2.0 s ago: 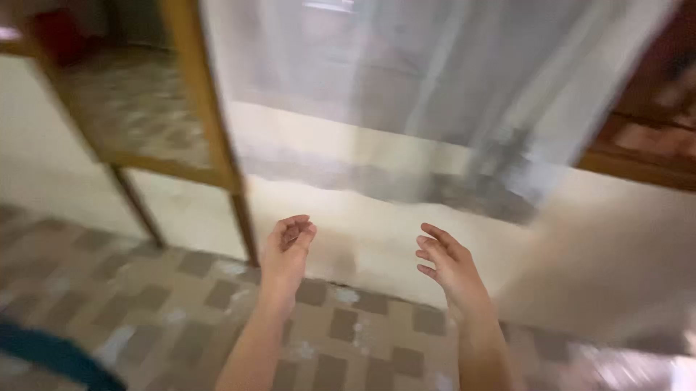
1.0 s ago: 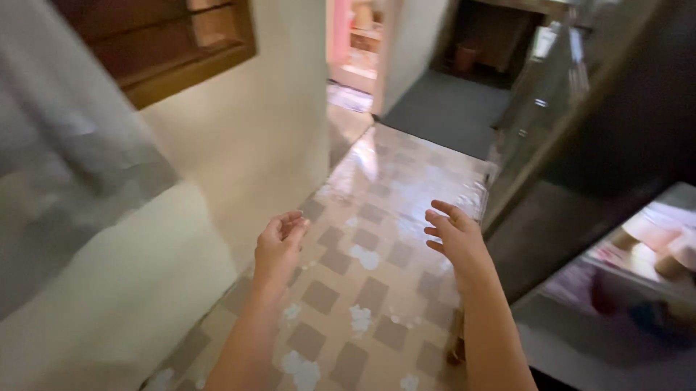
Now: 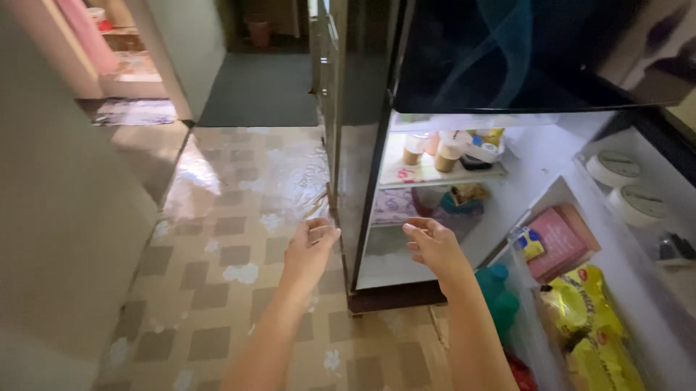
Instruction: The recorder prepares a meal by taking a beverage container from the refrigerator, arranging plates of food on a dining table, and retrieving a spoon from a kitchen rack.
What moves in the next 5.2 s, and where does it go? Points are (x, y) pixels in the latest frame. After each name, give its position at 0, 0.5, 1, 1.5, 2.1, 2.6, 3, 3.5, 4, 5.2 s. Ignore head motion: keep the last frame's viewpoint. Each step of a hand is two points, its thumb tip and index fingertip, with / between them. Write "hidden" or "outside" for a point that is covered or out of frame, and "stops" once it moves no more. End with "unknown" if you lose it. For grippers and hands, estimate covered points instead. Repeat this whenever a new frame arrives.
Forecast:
translucent plastic beverage container: (427, 201) (427, 201) (427, 201) (427, 201) (427, 201) (427, 201) (427, 201) (438, 203) (438, 206) (442, 251)
left hand: (336, 232)/(326, 223) (389, 228)/(380, 219) (424, 236)/(416, 223) (413, 231)/(409, 214) (405, 226)/(402, 205) (400, 223)/(407, 202) (403, 221)/(406, 197) (405, 223)/(407, 197) (404, 219)/(405, 202) (442, 233)/(435, 215)
right hand: (407, 226)/(408, 224) (430, 227)/(433, 226) (444, 234)/(448, 230) (433, 219)/(440, 210) (437, 212)/(448, 203) (438, 194)/(461, 184) (440, 188)/(469, 175) (436, 185)/(467, 178) (439, 191)/(464, 183) (460, 239)/(464, 221)

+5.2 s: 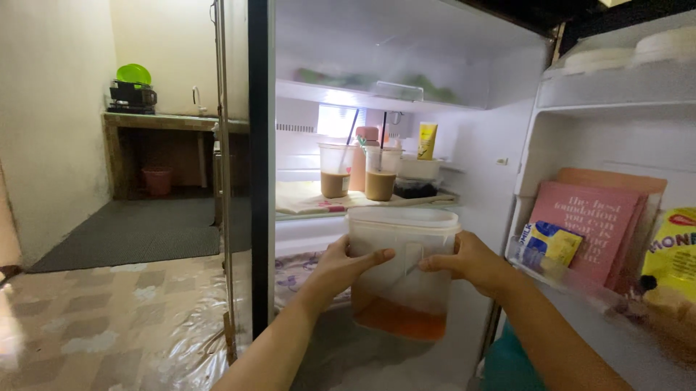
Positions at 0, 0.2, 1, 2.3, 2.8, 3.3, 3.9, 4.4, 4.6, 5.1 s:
translucent plastic beverage container: (401, 273) (405, 265) (419, 227) outside hidden hidden hidden hidden hidden hidden
lower refrigerator door: (614, 223) (614, 223) (614, 223) (614, 223) (614, 223) (614, 223) outside outside outside outside
left hand: (390, 253)/(370, 244) (391, 234)/(378, 234) (410, 183)/(393, 181) outside unknown
right hand: (423, 265)/(418, 243) (432, 253)/(426, 231) (451, 201)/(442, 189) outside unknown

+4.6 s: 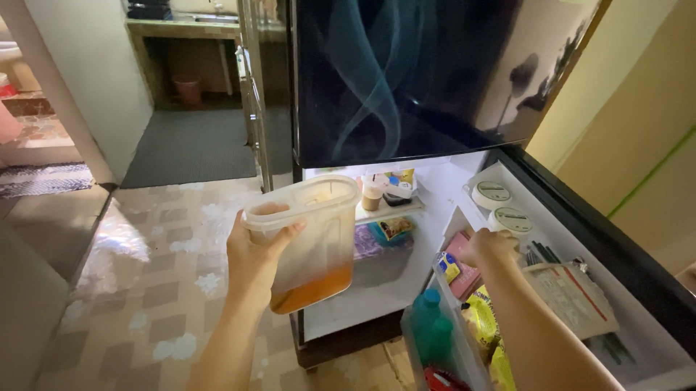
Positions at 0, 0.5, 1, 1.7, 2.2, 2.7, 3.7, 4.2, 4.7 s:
translucent plastic beverage container: (308, 244) (280, 252) (259, 254) (201, 258) (185, 263) (192, 259) (166, 269) outside hidden
lower refrigerator door: (544, 288) (512, 287) (468, 272) (416, 254) (408, 258) (403, 244) (386, 215) (386, 215) hidden
left hand: (301, 223)/(279, 207) (271, 232)/(250, 217) (247, 234)/(224, 217) (186, 236)/(161, 225) (170, 243)/(139, 231) (174, 239)/(145, 231) (130, 256)/(100, 242) outside unknown
right hand: (465, 254)/(484, 238) (433, 249)/(447, 239) (366, 214)/(380, 202) (319, 202)/(330, 191) (311, 192)/(332, 192) (289, 205)/(297, 207) (205, 176)/(180, 203) outside unknown

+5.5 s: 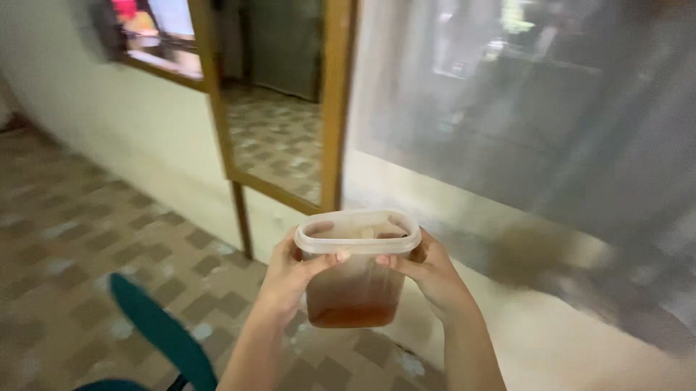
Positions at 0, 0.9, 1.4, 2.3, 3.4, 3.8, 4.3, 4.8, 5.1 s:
translucent plastic beverage container: (356, 269) (242, 193) (172, 159) (62, 141) outside outside outside outside outside
left hand: (343, 255)/(330, 225) (231, 186)/(212, 174) (158, 150)/(137, 143) (47, 135)/(20, 132) outside outside outside outside outside
right hand: (379, 257)/(391, 222) (259, 177)/(253, 159) (196, 115)/(183, 131) (62, 100)/(57, 119) outside outside outside outside outside

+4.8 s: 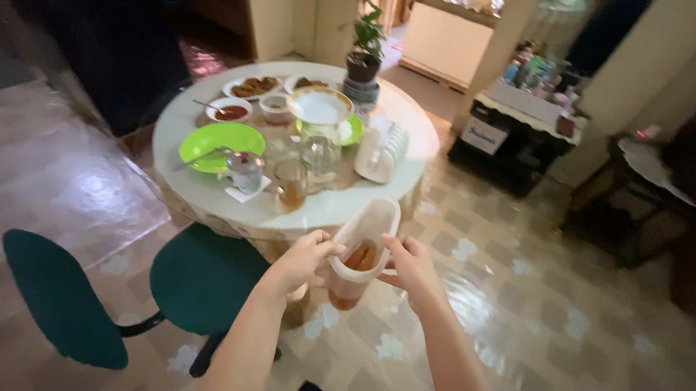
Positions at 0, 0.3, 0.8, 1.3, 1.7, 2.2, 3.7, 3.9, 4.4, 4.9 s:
translucent plastic beverage container: (361, 253) (340, 216) (334, 178) (347, 176) (342, 175) (348, 174) stops
white dish with orange patterned rim: (320, 106) (320, 106) (320, 106) (320, 106) (320, 106) (320, 106) (320, 106) (319, 109) (316, 119) (319, 122)
clear glass pitcher: (321, 154) (321, 154) (321, 154) (321, 154) (321, 154) (321, 154) (321, 154) (327, 160) (325, 167) (329, 166)
left hand: (341, 246)/(342, 245) (317, 212)/(318, 209) (306, 174)/(303, 183) (328, 185)/(311, 181) (323, 182)/(308, 186) (312, 170)/(304, 183) (315, 145)/(303, 150) (319, 150)/(304, 149) (312, 161)/(300, 166) (316, 163)/(304, 165)
right hand: (387, 235)/(383, 245) (373, 188)/(370, 197) (358, 162)/(352, 168) (364, 161)/(357, 170) (358, 159)/(354, 169) (361, 136)/(361, 129) (349, 99)/(346, 101) (338, 95)/(332, 104) (326, 103)/(323, 112) (331, 103)/(328, 111)

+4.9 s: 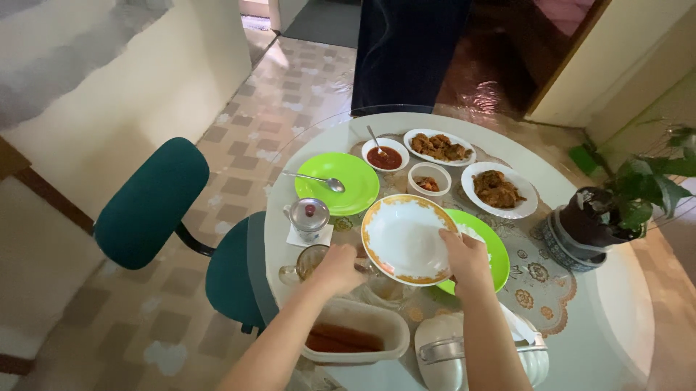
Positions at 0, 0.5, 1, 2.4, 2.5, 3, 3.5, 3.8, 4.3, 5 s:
translucent plastic beverage container: (353, 333) (353, 333) (353, 333) (353, 333) (353, 333) (348, 333) (365, 329) (369, 331) stops
white ribbed tissue holder: (481, 350) (481, 350) (481, 350) (516, 357) stops
left hand: (365, 276)/(356, 264) (314, 254)/(314, 242) (319, 266)/(317, 265) (475, 348)/(454, 319) (480, 344)/(464, 326) (304, 303)/(294, 297) (318, 315)/(314, 310) (330, 306)/(316, 315) (367, 270)/(364, 270) (378, 269)/(378, 269)
right hand: (444, 232)/(440, 236) (442, 207)/(446, 208) (368, 257)/(365, 258) (554, 320)/(563, 311) (557, 306)/(553, 302) (397, 322)/(396, 323) (414, 314)/(410, 313) (428, 309)/(426, 305) (471, 233)/(449, 235) (432, 253)/(430, 257)

